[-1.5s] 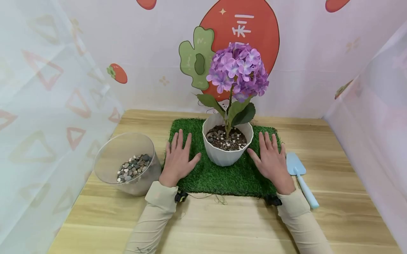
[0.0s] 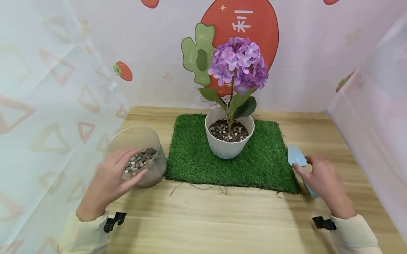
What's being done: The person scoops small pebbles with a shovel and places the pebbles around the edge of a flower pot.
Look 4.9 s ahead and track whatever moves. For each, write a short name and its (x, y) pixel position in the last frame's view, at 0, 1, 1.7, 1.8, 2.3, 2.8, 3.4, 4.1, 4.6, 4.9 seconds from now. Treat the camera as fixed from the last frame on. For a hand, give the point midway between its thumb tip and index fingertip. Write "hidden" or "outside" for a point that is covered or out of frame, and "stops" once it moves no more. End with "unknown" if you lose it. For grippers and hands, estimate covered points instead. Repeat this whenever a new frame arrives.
clear plastic tub of pebbles: (138, 156) (138, 156) (138, 155) (138, 155) (138, 155) (136, 153) (156, 151) (200, 163) (214, 171) (212, 173)
left hand: (139, 160) (138, 172) (137, 172) (136, 172) (133, 169) (124, 163) (141, 173) (189, 185) (203, 194) (201, 197)
right hand: (297, 161) (302, 180) (308, 175) (308, 175) (308, 175) (307, 174) (309, 173) (313, 173) stops

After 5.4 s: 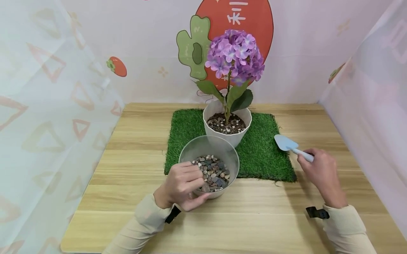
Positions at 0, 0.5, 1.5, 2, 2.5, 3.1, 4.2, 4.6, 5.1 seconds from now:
small light blue shovel: (296, 150) (293, 144) (295, 128) (271, 133) (246, 147) (230, 158) (222, 156) (214, 159) (210, 164)
left hand: (199, 193) (187, 143) (194, 138) stops
right hand: (301, 154) (299, 149) (309, 135) (284, 136) (256, 149) (234, 158) (228, 155) (218, 158) (213, 161)

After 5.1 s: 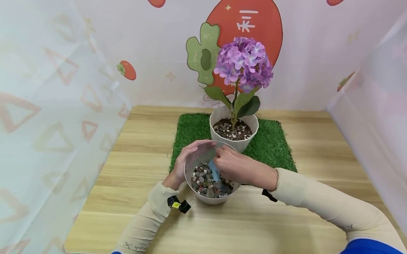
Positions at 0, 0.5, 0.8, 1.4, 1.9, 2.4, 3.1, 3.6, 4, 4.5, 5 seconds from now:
small light blue shovel: (216, 169) (216, 169) (216, 168) (217, 170) (216, 171) (215, 175) (221, 175) (223, 172) (231, 168) (247, 154) (259, 136)
right hand: (219, 167) (220, 165) (220, 167) (213, 166) (216, 175) (215, 177) (224, 178) (231, 174) (239, 169) (255, 156) (267, 140)

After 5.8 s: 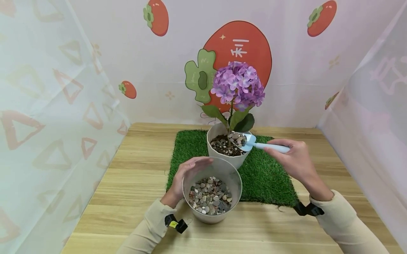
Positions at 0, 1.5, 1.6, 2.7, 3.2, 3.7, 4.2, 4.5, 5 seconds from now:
small light blue shovel: (259, 145) (234, 142) (234, 142) (239, 141) (241, 144) (246, 145) (242, 156) (235, 166) (228, 173)
right hand: (263, 148) (236, 144) (236, 143) (243, 141) (245, 145) (252, 147) (248, 158) (242, 168) (230, 174)

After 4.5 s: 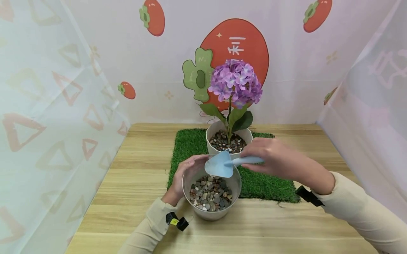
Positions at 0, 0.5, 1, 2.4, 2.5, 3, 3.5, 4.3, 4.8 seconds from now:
small light blue shovel: (234, 162) (227, 170) (221, 175) (217, 190) (218, 189) (220, 186) (226, 177) (247, 165) (257, 156)
right hand: (240, 164) (229, 171) (224, 176) (218, 191) (220, 190) (225, 186) (234, 178) (256, 167) (267, 159)

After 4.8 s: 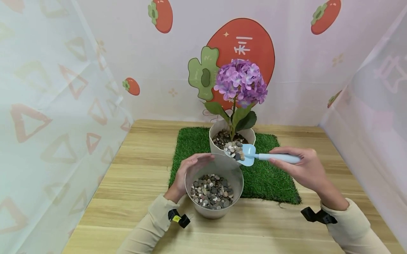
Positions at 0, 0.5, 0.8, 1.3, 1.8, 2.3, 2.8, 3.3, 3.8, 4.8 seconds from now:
small light blue shovel: (260, 156) (270, 146) (272, 142) (267, 139) (264, 136) (260, 136) (257, 135) (255, 134) (254, 134) (247, 149)
right hand: (270, 159) (278, 149) (279, 144) (272, 138) (268, 137) (262, 136) (258, 136) (255, 135) (256, 139) (251, 152)

